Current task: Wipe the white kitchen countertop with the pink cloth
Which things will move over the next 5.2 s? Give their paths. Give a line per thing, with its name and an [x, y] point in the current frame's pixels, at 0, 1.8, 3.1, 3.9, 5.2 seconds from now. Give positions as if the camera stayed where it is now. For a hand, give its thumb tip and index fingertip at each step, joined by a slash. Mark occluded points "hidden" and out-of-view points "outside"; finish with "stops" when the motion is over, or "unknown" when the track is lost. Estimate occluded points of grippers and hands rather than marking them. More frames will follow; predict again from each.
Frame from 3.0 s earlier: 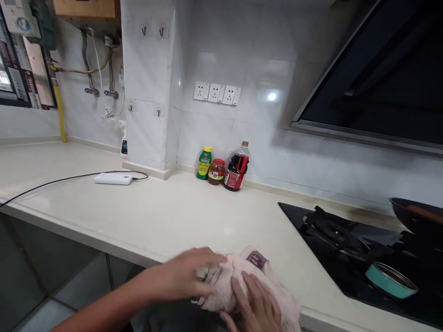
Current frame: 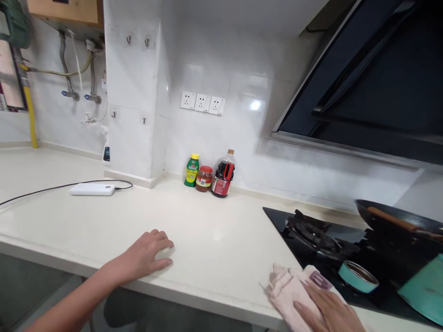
pink cloth: hidden [250, 216] [218, 246] [281, 291] outside
left hand: [169, 260]/[172, 250] [175, 235]/[181, 231] [175, 224]/[177, 224] [178, 224]/[179, 224] [180, 224]/[179, 224]

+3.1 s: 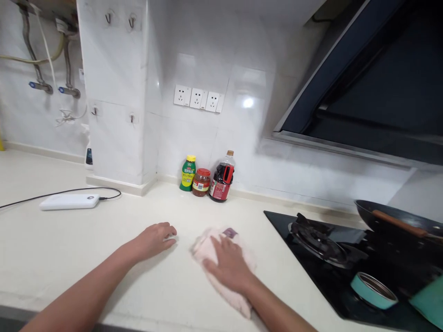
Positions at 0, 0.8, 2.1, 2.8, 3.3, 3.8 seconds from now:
pink cloth: [223, 264] [299, 317] outside outside outside outside
left hand: [173, 240]/[175, 238] [177, 241]/[177, 240] [178, 240]/[177, 239] [180, 241]/[179, 239] [181, 241]/[180, 238] [182, 244]/[183, 241]
right hand: [206, 264]/[213, 241] [274, 296]/[279, 279] outside outside unknown

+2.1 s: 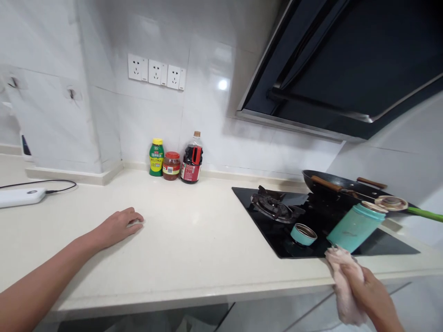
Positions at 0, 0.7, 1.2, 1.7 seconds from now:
pink cloth: [346, 284] [268, 289] [271, 294] [275, 299]
right hand: [345, 265]/[347, 265] [260, 308]/[266, 278] unknown

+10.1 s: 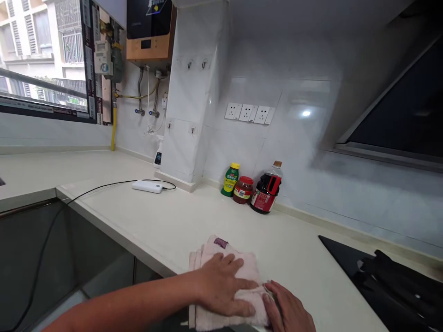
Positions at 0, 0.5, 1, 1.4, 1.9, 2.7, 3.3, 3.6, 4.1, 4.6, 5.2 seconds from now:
pink cloth: [225, 281] [222, 284] [225, 287] [224, 286] [221, 286] [224, 290] [208, 272] [211, 274] outside outside [207, 278]
left hand: [257, 315]/[256, 283] [255, 322]/[251, 274] outside/[253, 285] outside/[249, 286] outside/[243, 285] [218, 308]/[227, 278] [189, 234]/[187, 227] [187, 236]/[185, 229] [187, 242]/[186, 232] [188, 243]/[188, 232] [185, 240]/[186, 231]

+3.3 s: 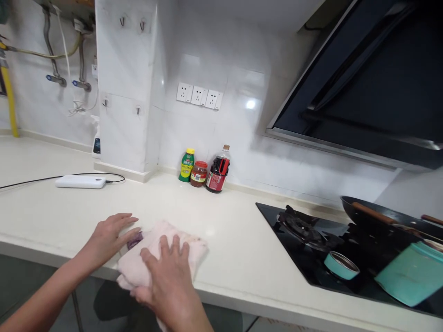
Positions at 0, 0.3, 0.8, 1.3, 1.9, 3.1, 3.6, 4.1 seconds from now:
pink cloth: [161, 261] [164, 261] [244, 283] [279, 295] [160, 266] [323, 306] [278, 278] hidden
left hand: [139, 229]/[138, 221] [137, 231]/[136, 224] [138, 237]/[138, 226] [140, 238]/[140, 227] [136, 236]/[138, 226] [137, 237]/[139, 228] [135, 237]/[138, 228] [157, 215]/[160, 211]
right hand: [125, 292]/[145, 251] [147, 297]/[154, 268] [240, 311]/[242, 295] [255, 312]/[259, 292] [134, 290]/[139, 272] outside/[325, 298] [288, 284]/[286, 271] unknown

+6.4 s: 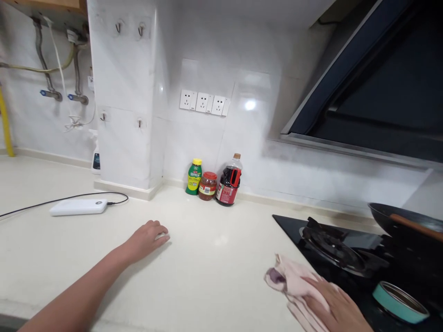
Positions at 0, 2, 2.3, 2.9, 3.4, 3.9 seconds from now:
pink cloth: [298, 290] [247, 226] [219, 226] [165, 211] [172, 233] [214, 230]
left hand: [169, 235]/[167, 237] [170, 246]/[172, 243] [177, 255]/[178, 252] [175, 236]/[173, 237] [152, 214]/[154, 220] [161, 221]/[162, 226]
right hand: [302, 302]/[296, 290] [237, 219]/[243, 213] [209, 220]/[213, 212] [155, 210]/[159, 201] [163, 231]/[160, 221] [204, 222]/[212, 216]

